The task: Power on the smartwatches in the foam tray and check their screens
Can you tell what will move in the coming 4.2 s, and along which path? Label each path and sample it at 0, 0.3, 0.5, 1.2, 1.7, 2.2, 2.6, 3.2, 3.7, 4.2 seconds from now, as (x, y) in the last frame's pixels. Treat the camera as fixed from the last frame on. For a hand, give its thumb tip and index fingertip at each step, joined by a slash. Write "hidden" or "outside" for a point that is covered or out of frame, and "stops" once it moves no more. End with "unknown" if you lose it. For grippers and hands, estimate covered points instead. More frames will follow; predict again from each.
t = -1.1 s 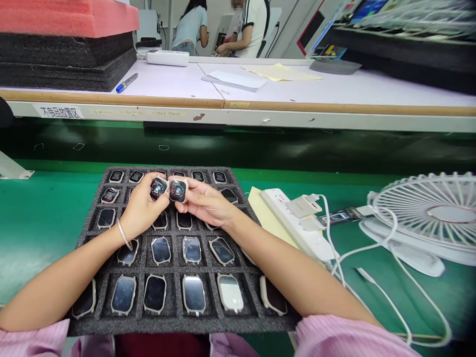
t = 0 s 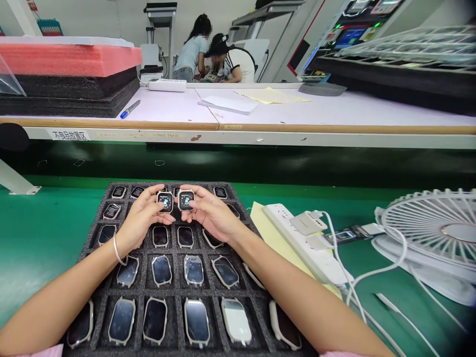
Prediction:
silver-cased smartwatch: (165, 201) (167, 203) (166, 204) (166, 205) (168, 207) (169, 207) (168, 206) (167, 204) (168, 225) (172, 291)
silver-cased smartwatch: (186, 199) (186, 202) (185, 202) (185, 203) (186, 204) (187, 204) (185, 203) (185, 203) (208, 240) hidden
right hand: (187, 202)/(182, 189) (184, 207)/(180, 192) (183, 206)/(179, 193) (183, 210)/(179, 194) (182, 204)/(180, 194) (182, 204)/(180, 195) (181, 212)/(180, 195) (183, 210)/(179, 193) (209, 271)/(196, 213) unknown

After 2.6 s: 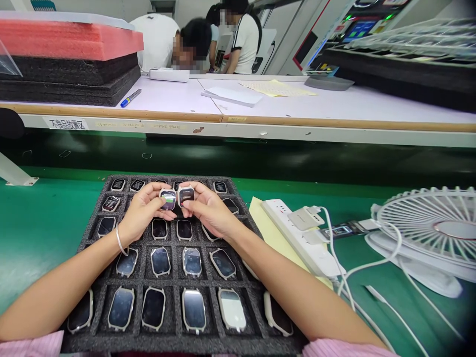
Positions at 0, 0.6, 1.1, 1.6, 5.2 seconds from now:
silver-cased smartwatch: (168, 199) (167, 197) (169, 217) (175, 281) (141, 195)
silver-cased smartwatch: (186, 196) (185, 196) (211, 232) hidden hidden
right hand: (182, 205)/(181, 188) (184, 203)/(180, 186) (211, 262)/(199, 205) unknown

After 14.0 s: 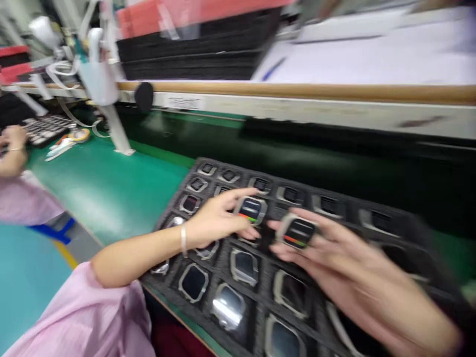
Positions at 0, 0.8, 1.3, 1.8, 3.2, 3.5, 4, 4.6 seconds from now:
silver-cased smartwatch: (251, 210) (275, 222) (282, 228) (279, 227) hidden hidden hidden (308, 180)
silver-cased smartwatch: (298, 232) (319, 238) (325, 243) (319, 240) hidden hidden hidden (386, 194)
left hand: (260, 233)/(265, 194) (275, 236)/(282, 206) (290, 236)/(289, 212) (283, 232)/(286, 210) unknown
right hand: (296, 247)/(291, 219) (320, 256)/(311, 219) (314, 244)/(307, 224) (316, 257)/(308, 221) unknown

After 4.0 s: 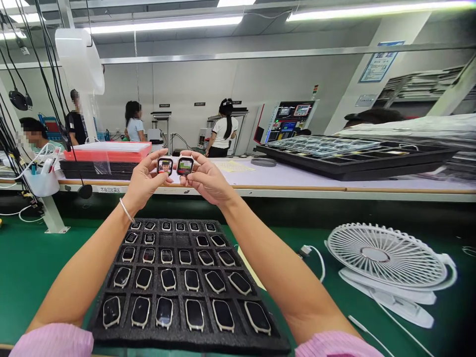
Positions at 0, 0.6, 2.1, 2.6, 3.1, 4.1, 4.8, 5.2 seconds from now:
silver-cased smartwatch: (164, 167) (165, 219) hidden (113, 203) (167, 228) (168, 239) (168, 241) hidden
silver-cased smartwatch: (185, 166) (180, 218) hidden hidden (188, 231) (186, 242) (185, 239) (184, 237)
silver-cased smartwatch: (202, 241) (202, 241) (202, 241) (202, 241) hidden hidden (207, 239) (174, 225)
silver-cased smartwatch: (218, 241) (218, 241) (218, 241) (218, 241) (218, 241) (218, 241) (218, 241) (188, 221)
left hand: (172, 175)/(169, 151) (172, 222)/(169, 209) unknown
right hand: (187, 178)/(183, 154) (180, 222)/(176, 210) unknown

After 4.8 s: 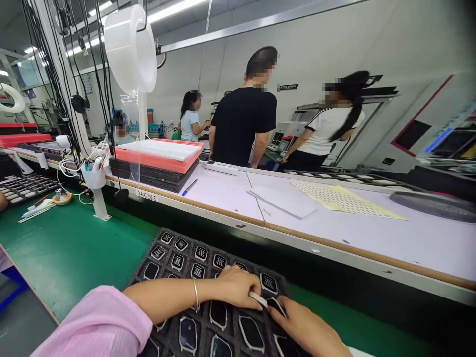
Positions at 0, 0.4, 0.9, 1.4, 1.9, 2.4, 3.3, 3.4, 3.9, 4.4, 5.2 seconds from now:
silver-cased smartwatch: (257, 298) (208, 259) (190, 256) (193, 260) (195, 261) (194, 260) (195, 261) (195, 261) (195, 261) (196, 261) (203, 260)
silver-cased smartwatch: (276, 306) (232, 269) (207, 264) (209, 270) (210, 272) (211, 271) (212, 272) (212, 271) (212, 273) (212, 272) (218, 272)
left hand: (269, 318)/(255, 297) (215, 256)/(215, 257) (196, 266)/(196, 251) (199, 268)/(200, 256) (200, 269)/(200, 257) (201, 270)/(201, 256) (201, 270)/(201, 256) (201, 270)/(201, 256) (202, 270)/(201, 256) (202, 271)/(202, 256) (203, 262)/(203, 254)
right hand: (272, 307)/(277, 315) (227, 257)/(223, 256) (210, 267)/(205, 256) (214, 273)/(204, 261) (217, 274)/(205, 261) (219, 274)/(206, 260) (219, 274)/(206, 262) (219, 274)/(206, 263) (219, 275)/(206, 262) (218, 275)/(206, 263) (217, 277)/(214, 261)

